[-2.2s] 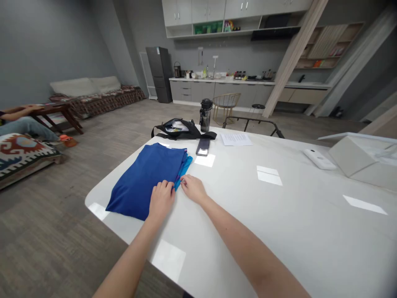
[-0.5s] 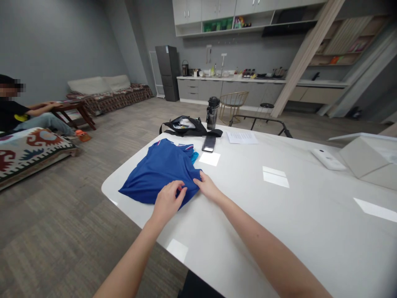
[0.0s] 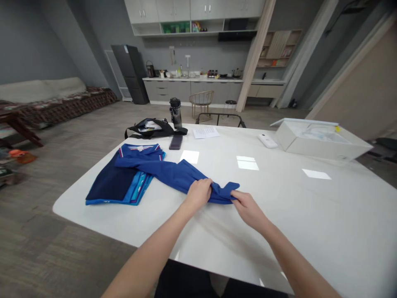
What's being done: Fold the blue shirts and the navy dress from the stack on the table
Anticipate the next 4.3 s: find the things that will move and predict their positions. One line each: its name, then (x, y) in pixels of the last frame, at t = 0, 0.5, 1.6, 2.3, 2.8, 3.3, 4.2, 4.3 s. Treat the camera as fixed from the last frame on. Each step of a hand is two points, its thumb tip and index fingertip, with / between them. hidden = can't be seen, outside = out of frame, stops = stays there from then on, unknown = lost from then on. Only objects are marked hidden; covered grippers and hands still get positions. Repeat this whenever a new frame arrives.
royal blue polo shirt with striped trim: (174, 173) (231, 207) (222, 217) (234, 210) (245, 215) (245, 215) (237, 181) (236, 180)
left hand: (208, 187)/(213, 187) (295, 256)/(289, 253) (197, 202)/(199, 202) (167, 184)/(161, 179) (168, 181)/(163, 175) (202, 174)/(200, 167) (223, 135)/(220, 131) (224, 137)/(223, 132)
right hand: (233, 199)/(233, 207) (340, 234)/(334, 254) (207, 201)/(206, 204) (244, 172)/(244, 174) (298, 197)/(297, 198) (287, 186)/(285, 184) (243, 140)/(244, 137) (239, 144)/(241, 136)

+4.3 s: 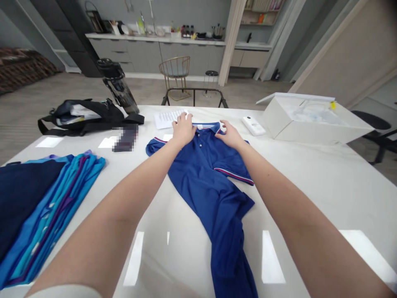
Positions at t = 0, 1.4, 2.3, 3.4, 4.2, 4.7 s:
royal blue polo shirt with striped trim: (212, 190) (202, 205) (198, 284) (217, 260) (212, 216) (212, 213)
left hand: (196, 126)/(193, 117) (191, 232)/(196, 219) outside outside (151, 161)/(155, 153) (145, 160)/(148, 158)
right hand: (217, 134)/(220, 122) (215, 246)/(214, 234) outside unknown

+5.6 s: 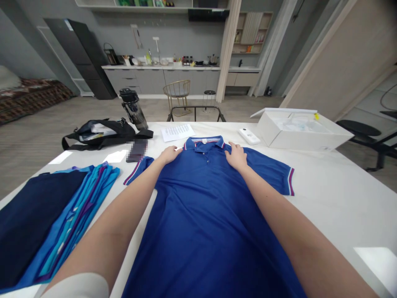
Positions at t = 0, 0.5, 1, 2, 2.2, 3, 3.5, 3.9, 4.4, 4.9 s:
royal blue polo shirt with striped trim: (210, 207) (208, 194) (210, 199) (211, 205) (210, 203) (212, 201) (212, 201) (211, 199) (209, 197) (205, 197)
left hand: (183, 149)/(178, 149) (198, 135)/(197, 133) (169, 150)/(169, 151) (164, 149)/(167, 149) (170, 152)/(170, 150) (168, 151)/(166, 151) (167, 149)/(165, 149) (164, 144)/(163, 144) (179, 143)/(181, 139) (193, 143)/(189, 136)
right hand: (227, 151)/(229, 143) (217, 138)/(218, 138) (248, 151)/(248, 149) (249, 154)/(248, 152) (241, 153)/(241, 151) (249, 150)/(250, 149) (250, 150)/(251, 151) (251, 150)/(251, 150) (239, 143)/(237, 139) (216, 144)/(215, 141)

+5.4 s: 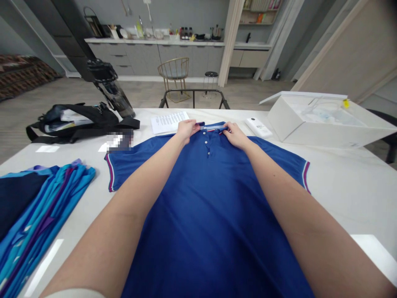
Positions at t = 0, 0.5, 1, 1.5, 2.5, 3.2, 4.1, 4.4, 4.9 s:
royal blue polo shirt with striped trim: (208, 200) (208, 199) (208, 202) (209, 202) (208, 199) (210, 203) (213, 212) (212, 210) (209, 211)
left hand: (198, 123)/(198, 121) (204, 138)/(207, 129) (185, 147)/(178, 136) (162, 149)/(157, 141) (194, 173)/(192, 159) (185, 234)/(185, 205) outside outside outside
right hand: (224, 132)/(222, 130) (216, 132)/(215, 128) (247, 146)/(251, 142) (261, 151)/(263, 146) (224, 168)/(225, 157) (242, 217)/(244, 194) outside outside outside

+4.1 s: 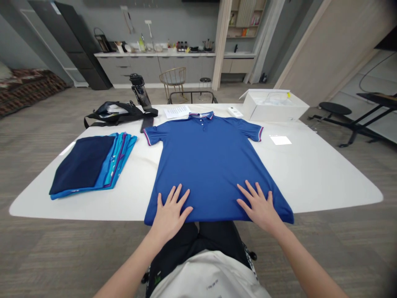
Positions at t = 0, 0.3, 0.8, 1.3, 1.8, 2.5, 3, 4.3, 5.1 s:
left hand: (189, 204)/(189, 187) (182, 197)/(179, 181) (181, 199)/(180, 183) (177, 205)/(175, 187) (192, 186)/(190, 171) (190, 149)/(187, 142) (182, 156)/(174, 147) (197, 126)/(192, 122) (226, 117)/(226, 116)
right hand: (240, 197)/(239, 183) (259, 198)/(259, 184) (263, 206)/(259, 197) (260, 217)/(261, 195) (235, 187)/(234, 174) (223, 146)/(224, 140) (236, 150)/(238, 143) (233, 122)/(237, 122) (260, 126)/(262, 127)

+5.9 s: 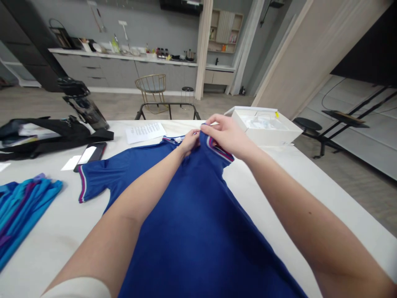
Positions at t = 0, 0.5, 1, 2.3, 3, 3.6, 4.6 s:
royal blue polo shirt with striped trim: (189, 207) (181, 208) (173, 207) (175, 217) (164, 217) (166, 228) (163, 213)
right hand: (197, 128)/(203, 132) (201, 148)/(199, 143) (205, 134)/(204, 136) (197, 193)/(195, 185) outside/(271, 292) outside outside

